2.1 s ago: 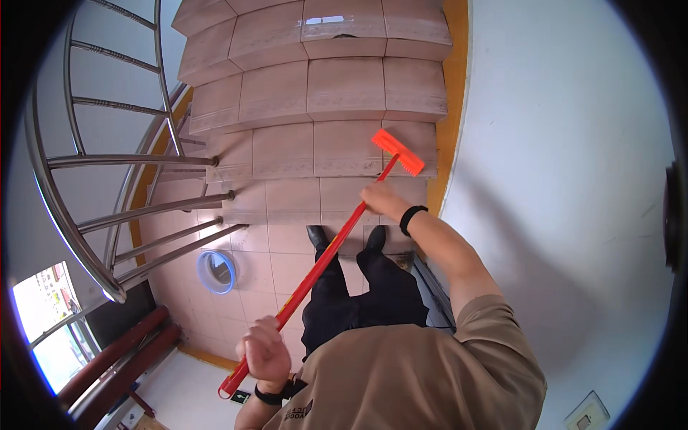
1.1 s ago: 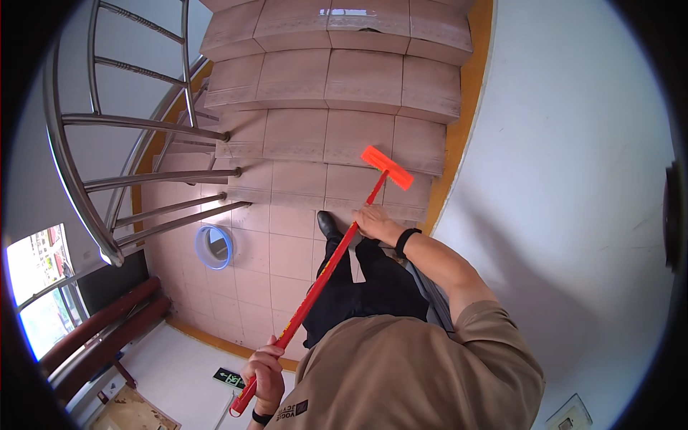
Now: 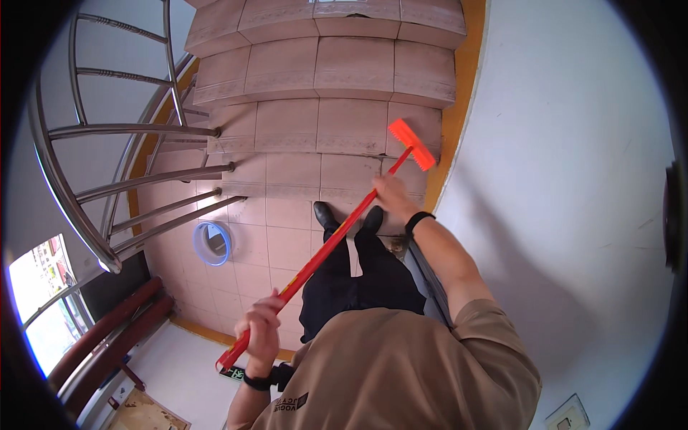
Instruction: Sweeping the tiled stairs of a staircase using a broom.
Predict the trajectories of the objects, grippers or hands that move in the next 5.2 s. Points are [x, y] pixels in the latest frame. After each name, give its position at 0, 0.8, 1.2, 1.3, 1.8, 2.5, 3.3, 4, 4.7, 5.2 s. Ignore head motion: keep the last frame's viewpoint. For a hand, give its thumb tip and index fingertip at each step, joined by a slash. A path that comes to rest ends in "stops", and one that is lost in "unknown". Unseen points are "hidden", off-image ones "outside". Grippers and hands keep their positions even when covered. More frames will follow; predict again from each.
red-handled broom with orange brush head: [353, 217] [353, 194] [331, 224] [338, 223] [336, 228] [341, 223] [299, 257] [350, 297] [395, 297] [378, 337]
left hand: [259, 319]/[272, 332] [255, 291]/[272, 305] [226, 359]/[246, 366] [234, 350]/[253, 358] [236, 346]/[250, 356] [248, 337]/[265, 345] [219, 314]/[239, 322] [385, 337]/[383, 325] [408, 302]/[402, 295] [378, 338]/[375, 331]
right hand: [373, 194]/[377, 187] [376, 170]/[380, 165] [338, 212]/[343, 204] [348, 204]/[354, 198] [347, 207]/[352, 201] [358, 195]/[361, 190] [320, 244]/[325, 231] outside/[406, 424] [424, 390]/[411, 386] [380, 414]/[385, 415]

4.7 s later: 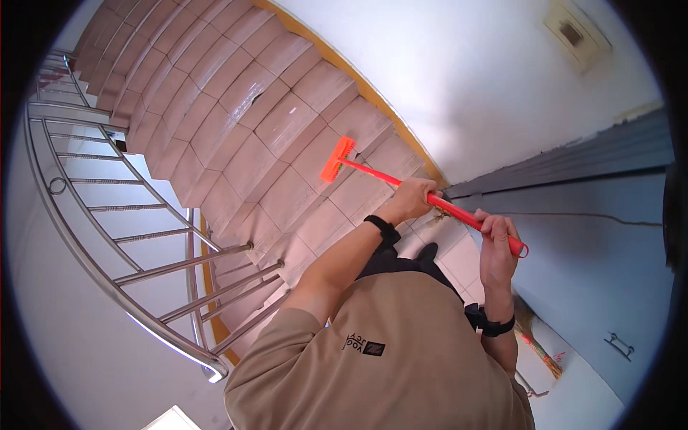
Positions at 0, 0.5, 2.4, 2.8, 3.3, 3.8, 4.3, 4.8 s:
red-handled broom with orange brush head: [406, 188] [444, 238] [406, 219] [425, 250] [444, 237] [444, 230] [444, 210] [464, 224]
left hand: [439, 196]/[429, 196] [461, 253]/[453, 249] [419, 226]/[411, 221] [428, 265]/[428, 257] [401, 257]/[399, 258] [373, 322]/[373, 322] [376, 327]/[378, 327] [388, 340]/[389, 339]
right hand: [502, 219]/[491, 229] [518, 302]/[522, 297] [461, 279]/[458, 272] [489, 315]/[487, 299] [496, 300]/[493, 285] [499, 289]/[498, 273] [496, 260]/[494, 245] [518, 281]/[514, 265]

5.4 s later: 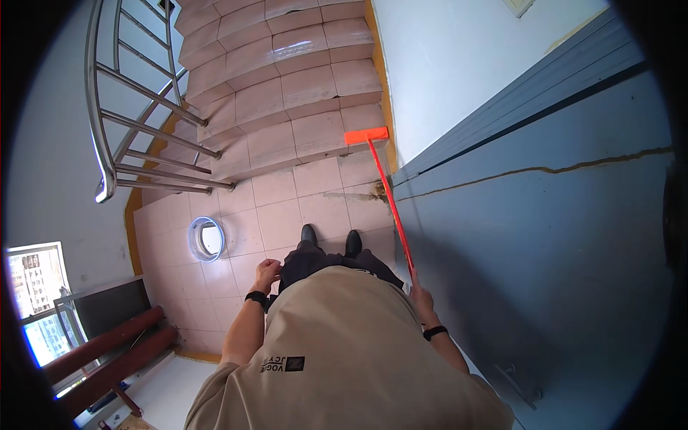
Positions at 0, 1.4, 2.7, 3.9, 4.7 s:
red-handled broom with orange brush head: [392, 204] [389, 193] [356, 177] [336, 192] [319, 187]
left hand: [278, 263]/[279, 263] [279, 263]/[281, 264] [266, 266]/[268, 268] [255, 272]/[257, 273] [246, 274]/[248, 274]
right hand: [412, 288]/[416, 267] [407, 270]/[411, 249] [384, 247]/[385, 225] [374, 269]/[374, 246] [356, 253]/[355, 230]

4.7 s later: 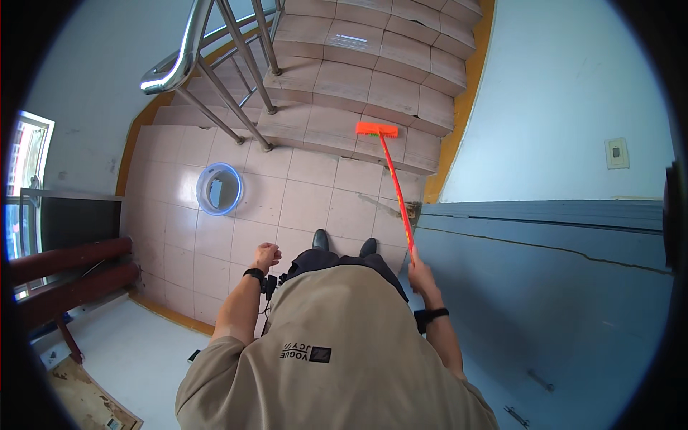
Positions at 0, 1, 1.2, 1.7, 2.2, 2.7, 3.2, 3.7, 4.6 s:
red-handled broom with orange brush head: [400, 195] [390, 199] [389, 211] [381, 198] [373, 186] [374, 202] [373, 209] [369, 185] [344, 181]
left hand: [277, 247]/[277, 248] [283, 238]/[284, 239] [280, 252]/[281, 253] [278, 240]/[280, 242] [274, 248]/[275, 249] [305, 228]/[305, 230] [386, 233]/[378, 228] [372, 204]/[363, 205] [346, 205]/[337, 198]
right hand: [412, 265]/[417, 245] [408, 267]/[412, 246] [412, 286]/[416, 265] [405, 270]/[407, 248] [397, 250]/[401, 229] [397, 269]/[400, 245] [395, 282]/[399, 258] [386, 242]/[387, 223] [357, 263]/[360, 246]

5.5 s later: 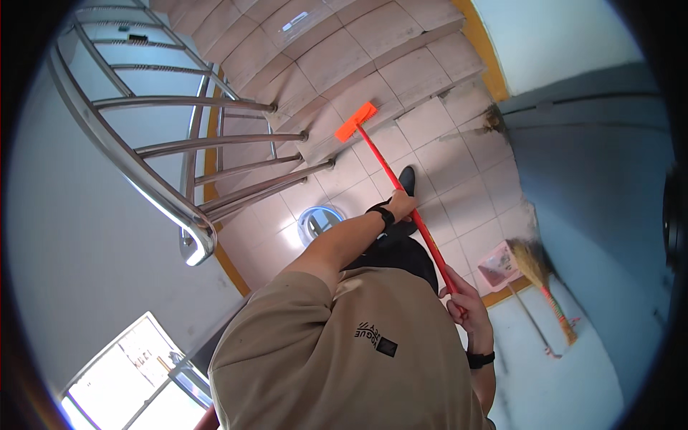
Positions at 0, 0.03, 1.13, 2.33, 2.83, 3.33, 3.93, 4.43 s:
red-handled broom with orange brush head: [401, 191] [402, 196] [338, 192] [346, 226] [344, 225] [332, 202] [357, 212] [349, 225]
left hand: [414, 201]/[406, 198] [413, 204]/[405, 202] [341, 192]/[337, 187] [345, 227]/[340, 220] [344, 226]/[340, 221] [333, 198]/[332, 199] [355, 210]/[348, 201] [349, 233]/[340, 222]
right hand: [449, 292]/[447, 265] [448, 296]/[445, 270] [351, 287]/[358, 262] [355, 329]/[363, 306] [352, 324]/[359, 303] [341, 296]/[350, 273] [359, 314]/[367, 295] [344, 332]/[352, 314]

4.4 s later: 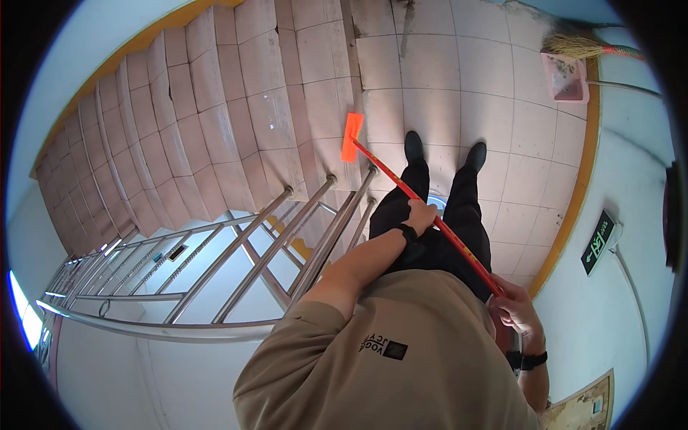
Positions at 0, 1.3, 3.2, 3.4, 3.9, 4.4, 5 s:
red-handled broom with orange brush head: [417, 202] [395, 157] [390, 166] [382, 148] [398, 160] [404, 170] [404, 148]
left hand: [432, 205]/[417, 204] [407, 158]/[394, 157] [402, 165]/[387, 164] [389, 142]/[377, 143] [410, 161]/[395, 159] [416, 171]/[400, 167] [413, 146]/[408, 149]
right hand: [495, 299]/[491, 274] [460, 270]/[461, 242] [456, 271]/[455, 245] [444, 249]/[442, 223] [459, 274]/[459, 250] [458, 287]/[460, 262] [469, 260]/[469, 229]

